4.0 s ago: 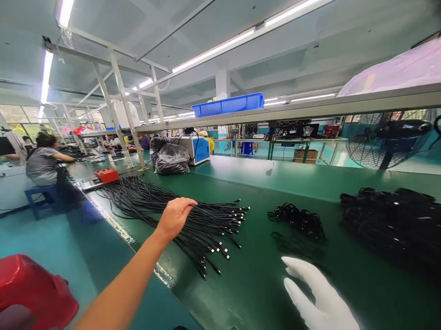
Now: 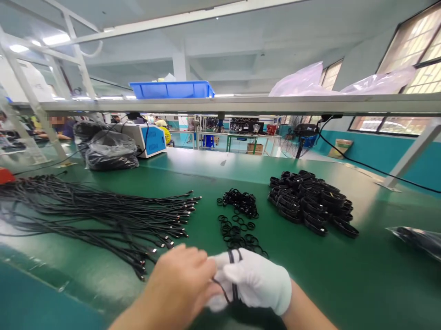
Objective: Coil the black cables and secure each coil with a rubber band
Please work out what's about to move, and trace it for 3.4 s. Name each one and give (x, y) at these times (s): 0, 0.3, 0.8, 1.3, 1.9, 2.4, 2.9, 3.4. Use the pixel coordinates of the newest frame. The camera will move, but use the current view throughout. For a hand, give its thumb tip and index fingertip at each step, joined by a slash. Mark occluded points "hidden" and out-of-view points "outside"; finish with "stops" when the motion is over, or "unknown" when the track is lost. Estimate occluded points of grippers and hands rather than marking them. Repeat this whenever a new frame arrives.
black cable: (234, 278) (235, 276) (231, 265) (228, 274) (223, 275) (220, 292) (219, 303) (222, 302)
left hand: (214, 277)/(209, 285) (208, 249)/(213, 262) (215, 279)/(212, 287) (203, 261)/(207, 273) (213, 287)/(207, 292) (204, 249)/(211, 255) (207, 264)/(200, 278) (209, 278)/(208, 277)
right hand: (229, 270)/(207, 266) (239, 269)/(215, 267) (220, 258)/(210, 252) (231, 261)/(215, 261) (213, 263)/(206, 257) (209, 276)/(197, 289) (206, 296)/(193, 302) (217, 293)/(198, 309)

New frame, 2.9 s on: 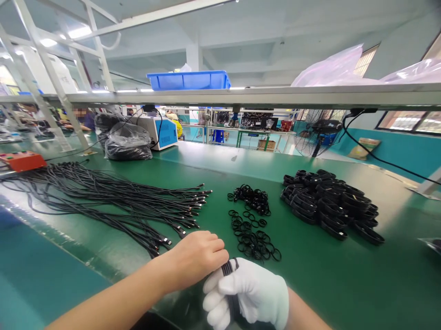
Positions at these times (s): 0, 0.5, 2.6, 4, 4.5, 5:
black cable: (232, 291) (235, 291) (232, 286) (228, 269) (231, 262) (239, 261)
left hand: (219, 254)/(212, 266) (222, 267)/(222, 266) (219, 268)/(235, 277) (214, 261)/(229, 260) (220, 259)/(234, 248) (238, 233)/(239, 233)
right hand: (220, 283)/(206, 288) (231, 283)/(211, 295) (247, 275)/(230, 247) (217, 301)/(215, 296) (222, 288)/(215, 287) (231, 260)/(219, 255)

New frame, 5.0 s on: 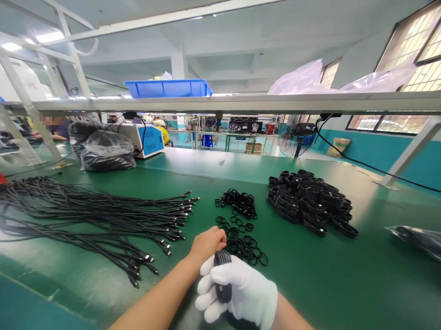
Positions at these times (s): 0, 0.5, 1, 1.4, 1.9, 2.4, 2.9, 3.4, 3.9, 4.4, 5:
black cable: (223, 276) (229, 249) (219, 256) (217, 266) (221, 259) (222, 281) (225, 268) (209, 264) (211, 260) (211, 263) (208, 270)
black rubber band: hidden (214, 254) (211, 265) (209, 276) (208, 265) (215, 302) (216, 271) hidden hidden hidden hidden
left hand: (225, 242)/(226, 242) (216, 253)/(209, 266) unknown
right hand: (214, 276)/(203, 271) (217, 258)/(220, 247) (216, 266)/(217, 256) (205, 292)/(215, 244) (210, 284)/(208, 267) (222, 322)/(207, 269) (225, 296)/(209, 257) (214, 258)/(198, 261) (201, 285)/(203, 258) (204, 287)/(201, 260) (207, 288)/(196, 264)

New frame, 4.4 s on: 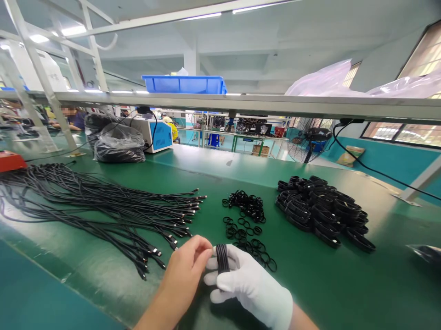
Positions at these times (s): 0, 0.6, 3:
black cable: (223, 261) (220, 268) (330, 190)
left hand: (214, 254)/(216, 258) (208, 253)/(220, 248) (210, 245)/(211, 248)
right hand: (217, 285)/(211, 257) (220, 287)/(207, 261) (330, 183)/(331, 178)

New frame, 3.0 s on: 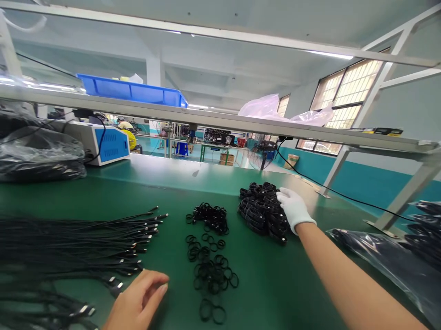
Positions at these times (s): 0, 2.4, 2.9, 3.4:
left hand: (166, 285)/(168, 286) outside outside outside

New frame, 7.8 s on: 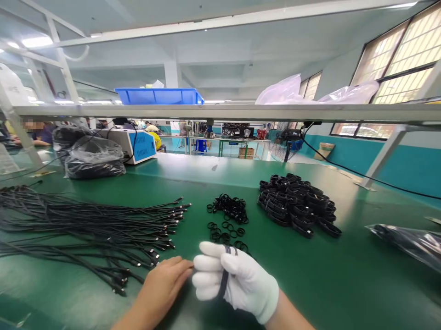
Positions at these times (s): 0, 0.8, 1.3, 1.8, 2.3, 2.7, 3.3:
black cable: (225, 275) (210, 319) (222, 266) (209, 294) (209, 303) (206, 317) (219, 289)
left hand: (191, 270)/(197, 278) (201, 287)/(198, 288) (192, 283)/(198, 288) (202, 300)/(195, 290) (190, 258)/(199, 263) (199, 288)/(194, 293) (216, 286)/(215, 276)
right hand: (232, 263)/(217, 261) (205, 315)/(180, 324) (221, 241)/(212, 235) (199, 281)/(193, 286) (198, 292)/(183, 305) (200, 308)/(180, 329) (223, 302)/(209, 324)

